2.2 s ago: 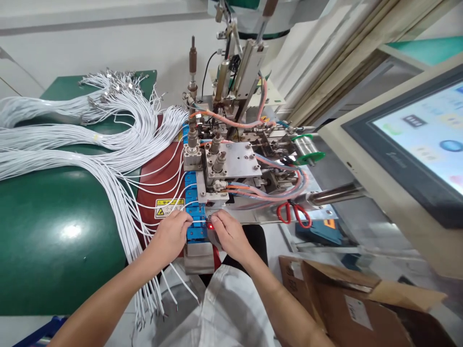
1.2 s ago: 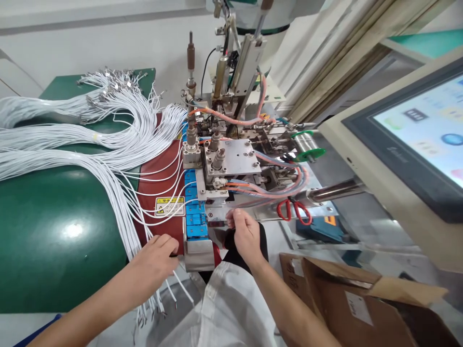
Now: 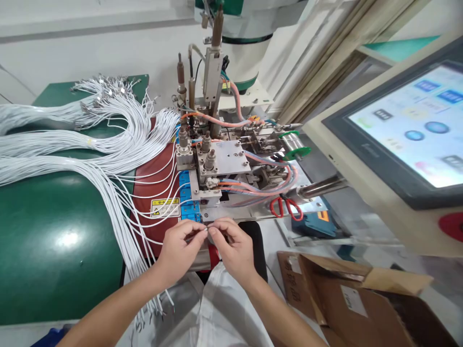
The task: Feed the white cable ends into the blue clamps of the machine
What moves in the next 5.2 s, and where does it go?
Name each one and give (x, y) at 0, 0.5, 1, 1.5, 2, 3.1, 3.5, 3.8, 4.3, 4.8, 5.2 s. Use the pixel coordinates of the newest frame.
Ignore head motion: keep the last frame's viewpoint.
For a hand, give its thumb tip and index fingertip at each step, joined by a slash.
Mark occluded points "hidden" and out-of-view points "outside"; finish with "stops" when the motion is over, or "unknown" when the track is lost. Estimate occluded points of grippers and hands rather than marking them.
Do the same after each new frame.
white cable: (199, 231) (200, 230) (199, 228) (200, 231) (202, 229) (202, 229) (200, 227) (193, 219) stops
left hand: (203, 231)/(207, 233) (203, 231)/(206, 232) (201, 231)/(204, 233) (201, 237)/(205, 241) (203, 234)/(204, 223) (203, 235)/(208, 222) (195, 230)/(197, 218) (182, 220)/(188, 221) stops
right hand: (212, 229)/(209, 233) (213, 228)/(208, 230) (209, 226)/(205, 231) (212, 229)/(208, 235) (212, 228)/(209, 231) (211, 226)/(211, 232) (211, 223)/(210, 229) (207, 219)/(205, 225) (207, 220)/(207, 226) (206, 213)/(206, 223) (205, 212)/(208, 226)

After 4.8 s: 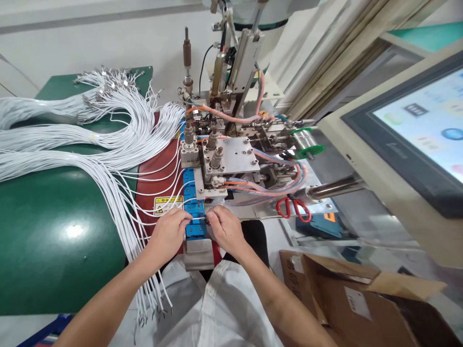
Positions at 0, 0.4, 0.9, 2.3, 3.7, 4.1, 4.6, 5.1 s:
white cable: (197, 219) (197, 219) (177, 209) stops
white cable: hidden hidden (172, 279) (202, 229) (203, 229) (202, 228) (203, 226) (196, 220)
left hand: (186, 219)/(193, 221) (186, 220)/(193, 221) (178, 274)/(182, 279) (206, 230)/(211, 232) (204, 231)/(208, 235) (205, 232)/(209, 230) (205, 230)/(207, 216) (188, 220)/(193, 222)
right hand: (210, 213)/(210, 222) (210, 211)/(212, 225) (235, 211)/(228, 223) (216, 228)/(212, 230) (216, 231)/(209, 234) (215, 225)/(213, 228) (214, 224)/(213, 231) (211, 218)/(210, 223)

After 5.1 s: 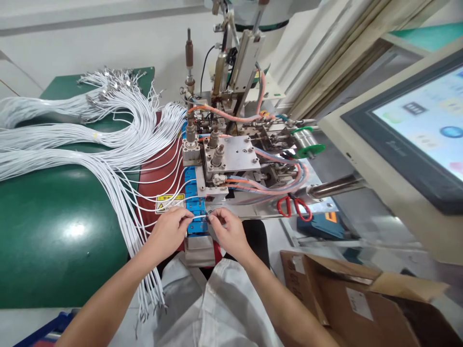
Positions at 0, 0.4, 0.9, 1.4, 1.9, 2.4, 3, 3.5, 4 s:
white cable: (198, 217) (197, 216) (197, 215) (181, 206) stops
white cable: hidden hidden hidden hidden (199, 264) (161, 265) (208, 235) (206, 232) (205, 230)
right hand: (212, 216)/(211, 221) (212, 212)/(212, 220) (211, 207)/(215, 221) (241, 206)/(233, 219) (234, 220)/(222, 231) (243, 226)/(229, 232) (223, 228)/(217, 227) (218, 230)/(216, 235) (216, 229)/(214, 233)

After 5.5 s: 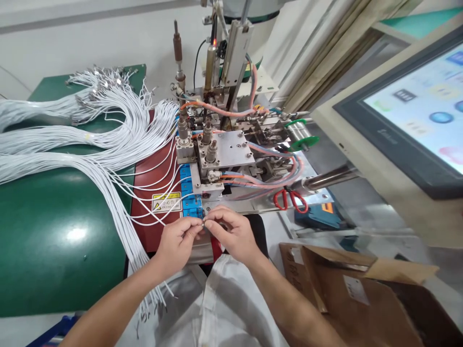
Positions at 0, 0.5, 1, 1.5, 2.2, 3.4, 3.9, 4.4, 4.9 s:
white cable: (199, 225) (196, 221) (200, 221) (197, 217) (194, 214) (173, 203) stops
left hand: (198, 226)/(203, 229) (196, 224)/(199, 224) (200, 226)/(206, 215) (190, 221)/(196, 217) (184, 215)/(191, 217) unknown
right hand: (208, 222)/(206, 226) (206, 220)/(204, 227) (207, 220)/(207, 223) (212, 214)/(210, 220) (209, 210)/(209, 216) (236, 204)/(229, 217) (221, 224)/(216, 228) (214, 225)/(212, 227) (212, 223)/(209, 227)

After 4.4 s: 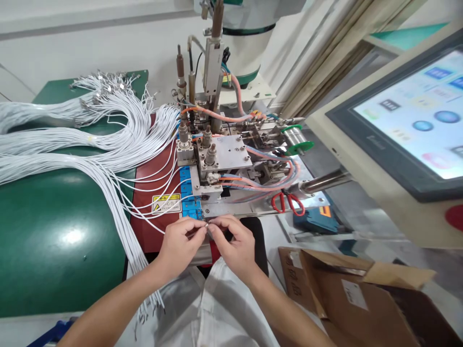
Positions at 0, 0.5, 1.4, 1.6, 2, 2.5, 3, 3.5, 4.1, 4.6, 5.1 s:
white cable: (202, 227) (200, 226) (201, 237) (202, 227) (200, 224) (196, 219) (192, 216) (192, 215) (171, 206) stops
white cable: hidden hidden hidden hidden hidden hidden hidden hidden hidden (193, 265) (203, 229)
left hand: (204, 227)/(209, 230) (203, 227)/(206, 230) (201, 236)/(206, 246) (202, 230)/(207, 235) (200, 227)/(206, 230) (191, 223)/(196, 219) (182, 216)/(189, 218) (183, 216)/(188, 217) (182, 251)/(185, 256) (182, 262)/(185, 271) (198, 231)/(205, 226)
right hand: (214, 225)/(211, 228) (211, 223)/(208, 228) (213, 235)/(211, 240) (212, 226)/(211, 233) (213, 224)/(210, 226) (210, 217)/(209, 223) (207, 213)/(208, 219) (206, 207)/(209, 220) (233, 203)/(223, 213) (234, 213)/(226, 226) (220, 226)/(213, 223)

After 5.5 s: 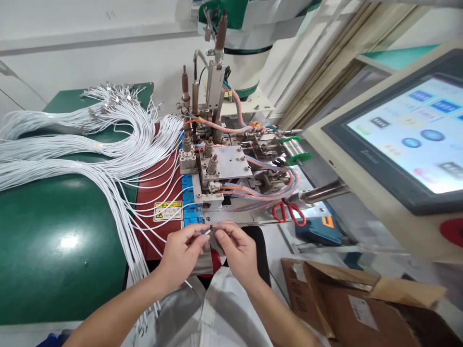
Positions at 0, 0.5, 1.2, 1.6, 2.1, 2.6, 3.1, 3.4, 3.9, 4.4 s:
white cable: (205, 232) (203, 237) (201, 238) (202, 236) (200, 232) (199, 231) (198, 232) (198, 231) (199, 241) (199, 232)
left hand: (206, 236)/(209, 230) (205, 241)/(206, 244) (201, 239)/(204, 240) (200, 240)/(207, 232) (202, 236)/(206, 239) (201, 234)/(204, 236) (200, 235)/(205, 236) (201, 233)/(204, 237) (198, 244)/(204, 252) (201, 233)/(202, 236)
right hand: (219, 230)/(213, 230) (212, 239)/(208, 240) (211, 234)/(212, 243) (213, 231)/(213, 239) (209, 232)/(207, 238) (209, 230)/(207, 234) (209, 233)/(204, 235) (207, 229)/(204, 235) (209, 240)/(207, 245) (209, 234)/(206, 238)

